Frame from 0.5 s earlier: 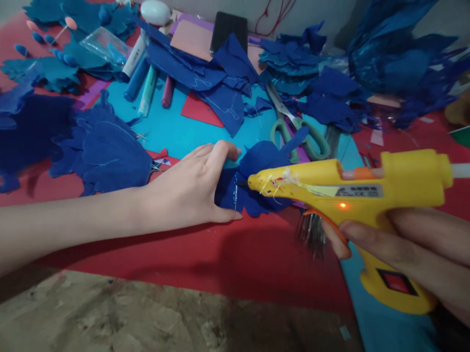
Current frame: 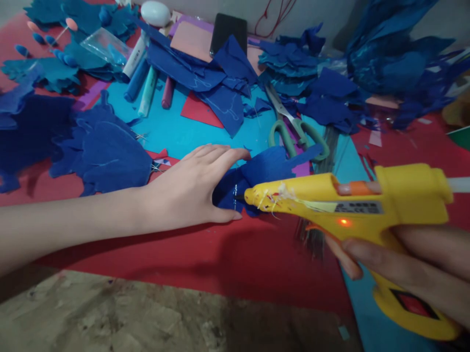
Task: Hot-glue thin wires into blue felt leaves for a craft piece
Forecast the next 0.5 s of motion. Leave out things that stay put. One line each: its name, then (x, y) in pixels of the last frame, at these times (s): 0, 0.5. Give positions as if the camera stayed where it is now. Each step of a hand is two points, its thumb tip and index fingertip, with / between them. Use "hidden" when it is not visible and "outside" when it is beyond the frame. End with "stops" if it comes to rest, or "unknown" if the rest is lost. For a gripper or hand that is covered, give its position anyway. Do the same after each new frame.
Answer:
yellow hot glue gun: (367, 204) (376, 206)

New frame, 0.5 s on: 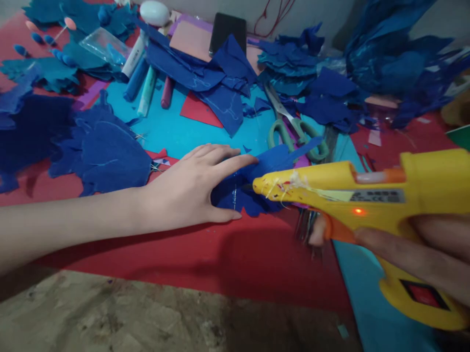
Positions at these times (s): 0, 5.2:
left hand: (240, 214)/(255, 159) (239, 217)/(249, 150)

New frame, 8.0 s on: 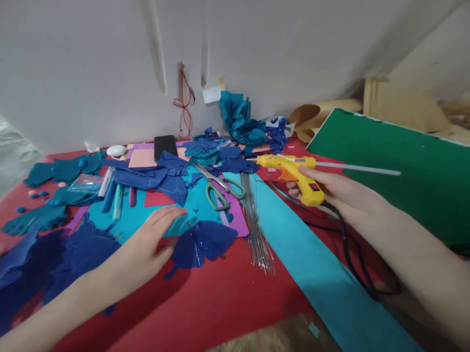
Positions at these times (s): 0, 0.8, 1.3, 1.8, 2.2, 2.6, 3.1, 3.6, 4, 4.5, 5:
yellow hot glue gun: (297, 170) (315, 185) stops
left hand: (165, 237)/(188, 214) (185, 232)/(194, 226) (173, 238)/(190, 245) (177, 241)/(190, 251) (177, 243)/(189, 252) (179, 243)/(186, 253) (177, 244)/(185, 251) (157, 232)/(181, 241) (159, 228)/(180, 236) (167, 231)/(171, 238) (192, 245)/(177, 251)

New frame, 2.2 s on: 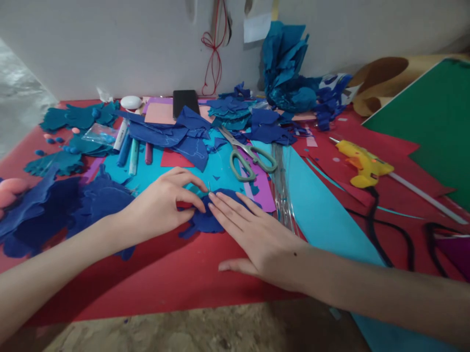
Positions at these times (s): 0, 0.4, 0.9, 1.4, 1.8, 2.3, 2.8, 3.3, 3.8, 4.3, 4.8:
blue felt leaf with wire: (207, 216) (207, 216) (207, 216) (207, 216) (207, 216) (207, 216) (225, 206) (225, 204) (230, 192) (226, 194) (221, 201)
left hand: (193, 203)/(204, 215) (194, 204)/(201, 215) (192, 205)/(200, 213) (171, 189)/(197, 202) (175, 184)/(196, 197) (182, 190)/(185, 198) (208, 208)/(191, 212) (207, 202)/(188, 208) (209, 178)/(211, 174) (205, 174)/(205, 174) (204, 179)/(206, 180)
right hand: (213, 268)/(208, 207) (215, 274)/(205, 213) (215, 259)/(205, 205) (212, 249)/(202, 204) (219, 270)/(198, 218) (261, 177)/(244, 174) (238, 191)/(244, 197) (236, 185)/(232, 180) (223, 177)/(224, 172) (224, 180)/(228, 174) (221, 188)/(223, 183)

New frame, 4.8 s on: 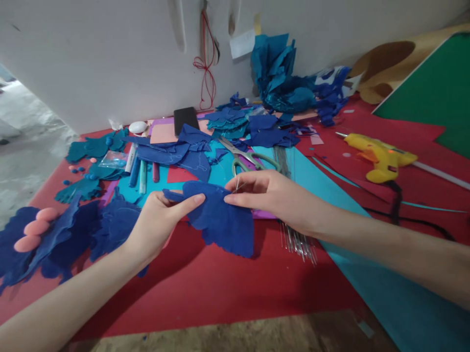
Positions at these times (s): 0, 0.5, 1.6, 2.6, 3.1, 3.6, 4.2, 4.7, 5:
blue felt leaf with wire: (220, 217) (214, 220) (206, 199) (211, 194) (205, 217) (208, 216) (215, 202) (215, 192) (211, 199)
left hand: (206, 195)/(207, 196) (208, 197)/(209, 205) (209, 204)/(205, 206) (165, 165)/(179, 155) (192, 194)/(195, 198) (205, 206)/(201, 214) (214, 217)/(218, 214) (218, 222)/(219, 225) (220, 227)/(217, 236)
right hand: (221, 204)/(224, 197) (219, 218)/(224, 208) (232, 190)/(236, 193) (240, 211)/(244, 220) (235, 233)/(246, 241) (236, 221)/(241, 233) (243, 211)/(243, 219) (242, 204)/(248, 212) (242, 216)/(244, 223)

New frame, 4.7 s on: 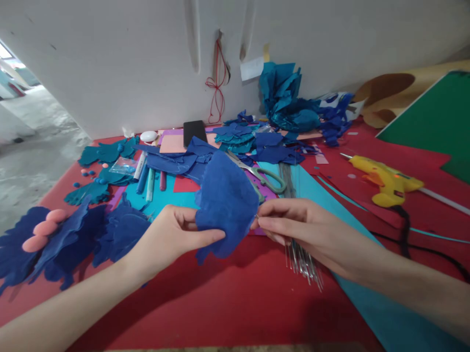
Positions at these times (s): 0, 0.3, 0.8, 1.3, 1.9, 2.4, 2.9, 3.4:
blue felt leaf with wire: (225, 205) (221, 212) (215, 228) (212, 245) (222, 191) (211, 215) (214, 214) (211, 239)
left hand: (227, 235)/(228, 239) (229, 241)/(225, 250) (229, 238)/(226, 242) (226, 228)/(228, 231) (150, 159)/(156, 139) (175, 173)/(186, 183) (191, 207)/(197, 201) (194, 207)/(197, 204)
right hand: (252, 220)/(257, 228) (251, 232)/(253, 239) (245, 245)/(253, 256) (241, 255)/(248, 269) (258, 216)/(254, 225) (235, 226)/(238, 232) (237, 223)/(244, 226) (237, 227)/(239, 234)

